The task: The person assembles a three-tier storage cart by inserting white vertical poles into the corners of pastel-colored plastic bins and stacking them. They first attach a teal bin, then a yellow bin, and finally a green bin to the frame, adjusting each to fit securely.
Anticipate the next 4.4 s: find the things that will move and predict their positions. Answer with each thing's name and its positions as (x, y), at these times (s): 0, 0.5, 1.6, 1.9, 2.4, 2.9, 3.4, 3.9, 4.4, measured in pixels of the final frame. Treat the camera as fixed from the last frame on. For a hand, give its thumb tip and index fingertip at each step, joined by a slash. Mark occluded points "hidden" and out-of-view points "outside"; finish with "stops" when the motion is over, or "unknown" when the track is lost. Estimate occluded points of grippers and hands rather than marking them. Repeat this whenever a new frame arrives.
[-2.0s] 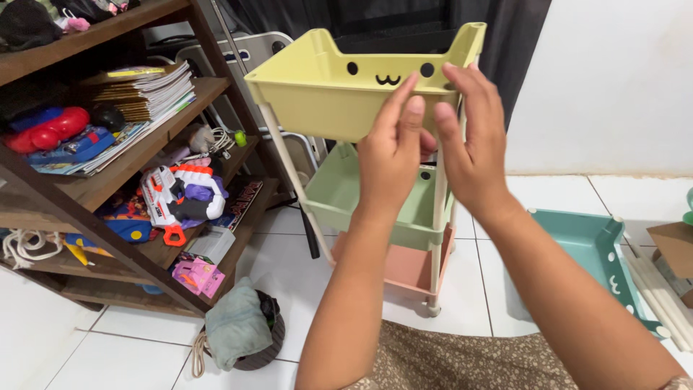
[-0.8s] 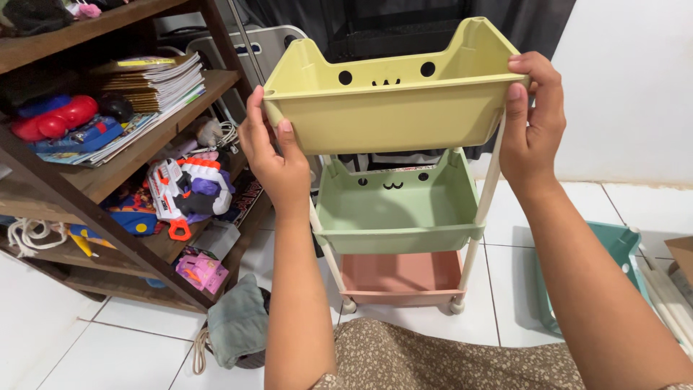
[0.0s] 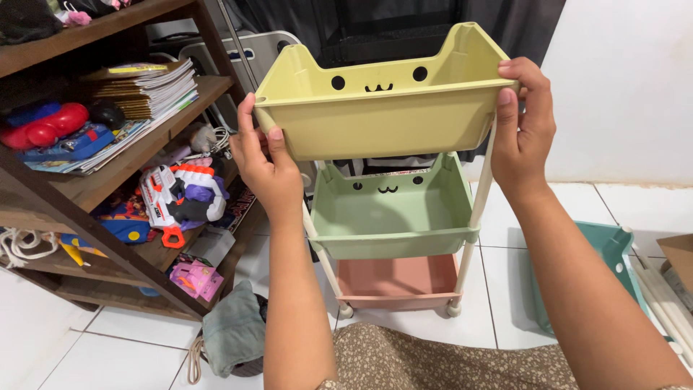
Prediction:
yellow plastic bin with cat face: (384, 101) (382, 101) (380, 105) (385, 99) (385, 86) (398, 78) (417, 91) (428, 87) (430, 91)
wheeled cart frame with green and pink bins: (392, 219) (391, 218) (388, 219) (392, 215) (401, 202) (403, 213) (415, 213) (423, 213) (422, 213)
left hand: (275, 125)/(249, 99) (273, 130)/(248, 104) (273, 138)/(250, 112) (291, 139)/(269, 112) (344, 134)/(325, 104) (393, 143)/(394, 108) (335, 117)/(304, 86) (336, 117)/(322, 95) (333, 122)/(332, 104)
right hand: (506, 92)/(502, 79) (502, 90)/(498, 80) (497, 97)/(498, 76) (501, 81)/(515, 57) (466, 97)/(482, 52) (409, 132)/(416, 90) (476, 112)/(487, 89) (501, 107)/(510, 86) (502, 108)/(513, 90)

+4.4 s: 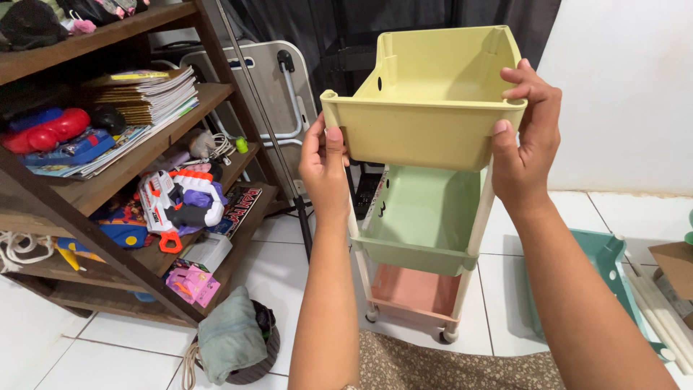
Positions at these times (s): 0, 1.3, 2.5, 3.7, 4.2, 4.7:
left hand: (333, 130)/(332, 113) (328, 124)/(336, 122) (336, 131)/(336, 122) (334, 133)/(336, 124) stops

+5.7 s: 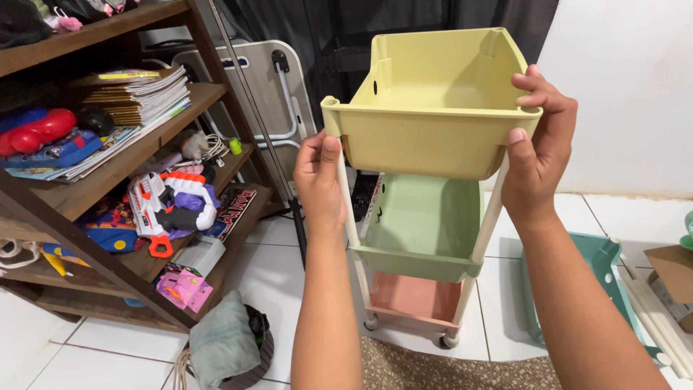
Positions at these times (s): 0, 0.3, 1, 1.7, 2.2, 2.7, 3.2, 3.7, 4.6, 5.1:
yellow plastic bin with cat face: (433, 106) (432, 106) (433, 105) (433, 105) (433, 107) (431, 108) (433, 107) (432, 107) (420, 110) (415, 113)
left hand: (329, 140)/(334, 133) (330, 141)/(335, 133) (331, 141)/(334, 131) (337, 142)/(334, 127) (340, 140)/(334, 131) (339, 143)/(335, 137) (342, 138)/(320, 101) (338, 139)/(323, 105) (335, 155)/(318, 126) (318, 142)/(321, 134)
right hand: (515, 128)/(523, 109) (515, 128)/(523, 108) (516, 127)/(524, 109) (518, 129)/(524, 110) (518, 129)/(524, 110) (514, 130)/(522, 110) (516, 129)/(524, 110) (516, 128)/(524, 110) (524, 128)/(518, 103) (526, 94)/(515, 102)

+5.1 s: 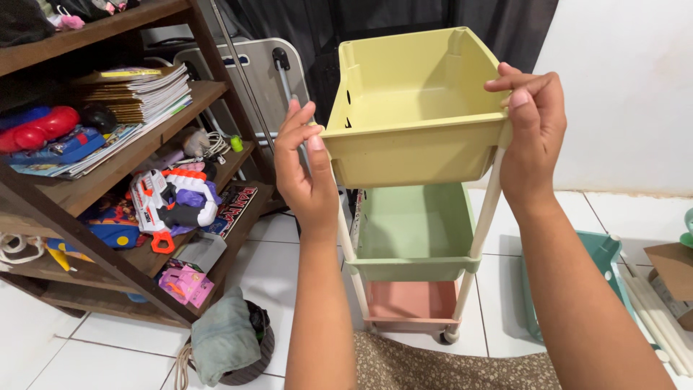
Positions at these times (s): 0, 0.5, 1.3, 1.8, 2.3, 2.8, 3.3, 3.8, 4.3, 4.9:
yellow plastic bin with cat face: (412, 110) (415, 109) (412, 107) (411, 100) (414, 98) (411, 91) (413, 106) (421, 109) (420, 119) (429, 100)
wheeled cart frame with green and pink bins: (412, 232) (411, 231) (406, 227) (405, 217) (407, 212) (404, 199) (410, 226) (422, 255) (413, 240) (421, 211)
left hand: (315, 139)/(318, 130) (320, 127)/(318, 133) (317, 127)/(317, 132) (319, 123)/(318, 128) (323, 122)/(323, 134) (325, 122)/(322, 136) (326, 135)/(325, 138) (419, 150)/(407, 154) (345, 104)/(344, 95) (304, 81)/(307, 85)
right hand: (521, 93)/(511, 101) (522, 97)/(509, 101) (529, 97)/(494, 103) (530, 96)/(497, 111) (533, 100)/(502, 111) (530, 95)/(502, 107) (531, 101)/(499, 109) (474, 163)/(462, 127) (504, 122)/(483, 138) (571, 90)/(532, 102)

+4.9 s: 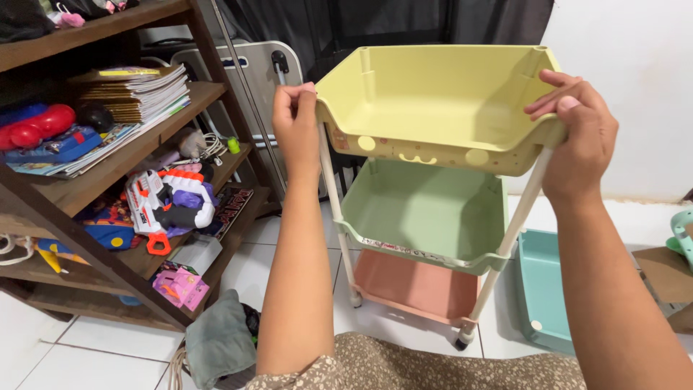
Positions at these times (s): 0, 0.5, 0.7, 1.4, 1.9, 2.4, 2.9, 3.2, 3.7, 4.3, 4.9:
yellow plastic bin with cat face: (433, 110) (434, 107) (437, 108) (438, 115) (442, 108) (446, 107) (447, 105) (444, 101) (422, 107) (420, 119) (421, 117)
wheeled cart frame with green and pink bins: (424, 219) (420, 214) (418, 214) (418, 230) (427, 221) (438, 215) (439, 209) (437, 203) (402, 222) (412, 237) (421, 231)
left hand: (309, 89)/(312, 94) (301, 102)/(304, 115) (304, 105)/(307, 115) (328, 124)/(335, 131) (294, 82)/(296, 79) (313, 55)/(323, 64) (318, 72)/(336, 74) (312, 76)/(330, 75) (305, 93)/(321, 80) (330, 113)/(351, 101) (345, 121)/(363, 115)
right hand: (572, 103)/(534, 114) (578, 101)/(544, 113) (582, 101)/(545, 97) (484, 110)/(482, 91) (332, 134)/(332, 113) (330, 132)/(332, 122) (336, 127)/(334, 123) (342, 129)/(338, 125) (421, 131)/(404, 131) (532, 109)/(499, 116) (538, 96)/(522, 120)

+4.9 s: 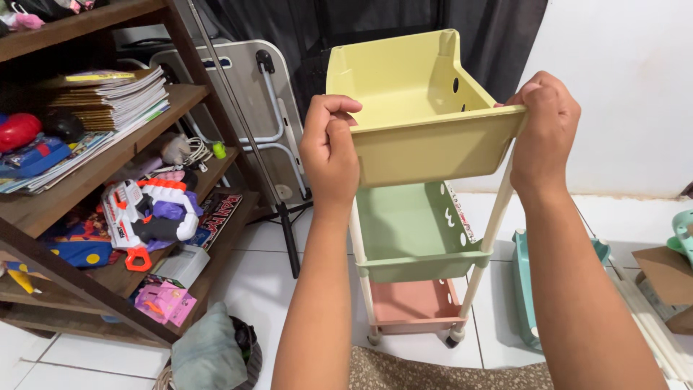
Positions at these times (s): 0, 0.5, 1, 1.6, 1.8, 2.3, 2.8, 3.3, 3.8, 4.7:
yellow plastic bin with cat face: (417, 112) (417, 112) (416, 107) (405, 98) (403, 98) (406, 98) (404, 98) (402, 99) (400, 100) (405, 114)
wheeled cart frame with green and pink bins: (418, 231) (418, 232) (418, 230) (430, 228) (429, 228) (430, 220) (429, 215) (428, 217) (428, 224) (421, 213)
left hand: (336, 117)/(355, 110) (334, 120)/(354, 109) (376, 104)/(366, 119) (428, 102)/(419, 130) (427, 103)/(419, 132) (429, 103)/(417, 132) (430, 103)/(416, 132) (429, 105)/(417, 131) (428, 110)/(420, 124) (381, 117)/(375, 132)
right hand: (538, 88)/(522, 113) (544, 90)/(517, 110) (534, 102)/(504, 111) (451, 95)/(463, 122) (459, 102)/(469, 128) (459, 106)/(469, 127) (458, 105)/(471, 128) (456, 106)/(468, 125) (459, 106)/(467, 125) (514, 93)/(497, 122)

